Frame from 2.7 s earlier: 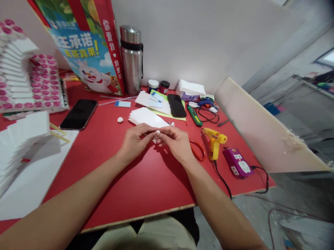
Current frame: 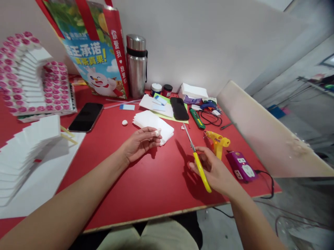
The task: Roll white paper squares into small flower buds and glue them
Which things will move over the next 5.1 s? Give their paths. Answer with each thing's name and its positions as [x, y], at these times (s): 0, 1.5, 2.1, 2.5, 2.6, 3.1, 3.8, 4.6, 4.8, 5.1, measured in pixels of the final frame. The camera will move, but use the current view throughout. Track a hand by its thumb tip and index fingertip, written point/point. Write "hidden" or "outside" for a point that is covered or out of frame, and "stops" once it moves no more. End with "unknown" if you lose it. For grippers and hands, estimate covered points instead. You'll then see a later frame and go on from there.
white paper flower bud: [158, 132] [167, 142] [159, 135] [158, 135] [158, 135] [159, 137] [159, 136] [118, 120] stops
yellow-handled scissors: [197, 158] [191, 161] [181, 143] stops
left hand: [158, 134]/[157, 132] [168, 142]/[168, 140] [162, 138]/[160, 132] [159, 136]/[162, 132] [160, 137]/[163, 133] [162, 139]/[165, 135] [159, 138]/[163, 134] [122, 120]/[118, 120] [121, 122]/[119, 120] [116, 123]/[119, 115]
right hand: [191, 164]/[191, 150] [183, 159]/[188, 153] [181, 145]/[185, 143] [156, 133]/[158, 137] [157, 134]/[159, 139] [159, 132]/[161, 140] [163, 126]/[161, 139] [172, 125]/[169, 130] stops

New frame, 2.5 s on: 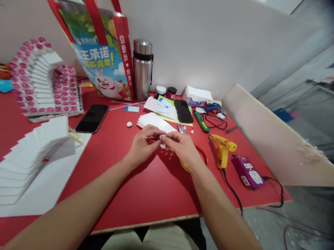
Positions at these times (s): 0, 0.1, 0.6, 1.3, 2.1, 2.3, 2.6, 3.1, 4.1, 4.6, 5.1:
white paper flower bud: [162, 138] [162, 138] [163, 140] [163, 139] [123, 122] [123, 121] [122, 122] [123, 117] [160, 136] stops
left hand: [163, 139]/[166, 135] [164, 140]/[167, 136] [166, 142]/[169, 138] [163, 141]/[167, 137] [126, 122]/[122, 122] [125, 124]/[123, 122] [120, 125]/[123, 117] [127, 117]/[126, 115] [162, 138]/[163, 135] stops
right hand: [160, 136]/[162, 140] [161, 137]/[163, 142] [163, 135]/[164, 143] [168, 129]/[165, 142] [176, 128]/[174, 133] [177, 128]/[174, 133] [176, 128]/[174, 133] [177, 128]/[173, 132] [164, 138]/[163, 138] stops

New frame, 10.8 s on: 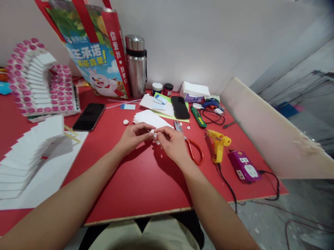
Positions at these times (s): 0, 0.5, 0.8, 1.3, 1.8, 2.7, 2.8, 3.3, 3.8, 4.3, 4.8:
white paper flower bud: [153, 133] [154, 133] [154, 133] [153, 133] [153, 134] [152, 128] [150, 126] [114, 120] stops
left hand: [155, 134]/[155, 130] [155, 134]/[155, 130] [155, 134]/[154, 129] [154, 133]/[154, 128] [156, 133]/[155, 128] [155, 130]/[154, 127] [153, 127]/[153, 126] [115, 119]/[115, 120] [106, 117]/[110, 110] [129, 117]/[133, 115] [133, 118]/[136, 117]
right hand: [159, 134]/[154, 135] [158, 134]/[154, 135] [157, 135]/[152, 135] [158, 135]/[153, 135] [158, 134]/[153, 135] [165, 130]/[160, 129] [167, 129]/[162, 128] [166, 130]/[162, 128] [169, 129]/[164, 128] [155, 132]/[158, 124] [154, 127]/[155, 125]

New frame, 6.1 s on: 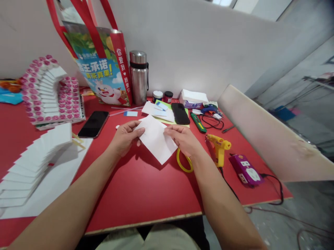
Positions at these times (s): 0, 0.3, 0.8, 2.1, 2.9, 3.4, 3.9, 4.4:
white paper square: [157, 140] [161, 144] [162, 142] [170, 150] [170, 150] [166, 161] [166, 158] [166, 155]
left hand: [147, 129]/[146, 127] [149, 131]/[149, 130] [143, 130]/[145, 128] [160, 147]/[160, 148] [151, 137]/[155, 136] [152, 142]/[156, 142] [152, 139]/[155, 137] [151, 136]/[157, 134]
right hand: [164, 130]/[164, 132] [159, 137]/[159, 131] [166, 132]/[162, 129] [165, 138]/[164, 134] [170, 137]/[165, 134] [153, 143]/[153, 147] [155, 142]/[155, 145] [155, 142]/[160, 148]

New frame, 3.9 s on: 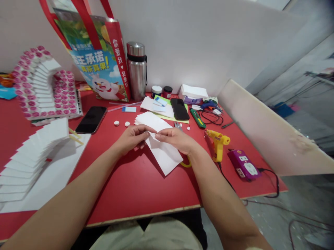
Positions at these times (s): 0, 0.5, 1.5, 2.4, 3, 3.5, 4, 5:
white paper square: [164, 152] [165, 149] [166, 149] [167, 152] [163, 144] [169, 148] [152, 136] [152, 140]
left hand: [151, 134]/[154, 133] [150, 131]/[156, 129] [152, 131]/[152, 136] [152, 138]/[154, 140] [155, 135]/[152, 136] [152, 134]/[153, 137] [157, 132]/[152, 141] [154, 134]/[146, 146]
right hand: [153, 137]/[154, 140] [154, 137]/[159, 143] [156, 142]/[156, 141] [146, 142]/[145, 143] [150, 138]/[153, 145] [154, 134]/[158, 139] [154, 137]/[155, 142] [152, 143]/[151, 147]

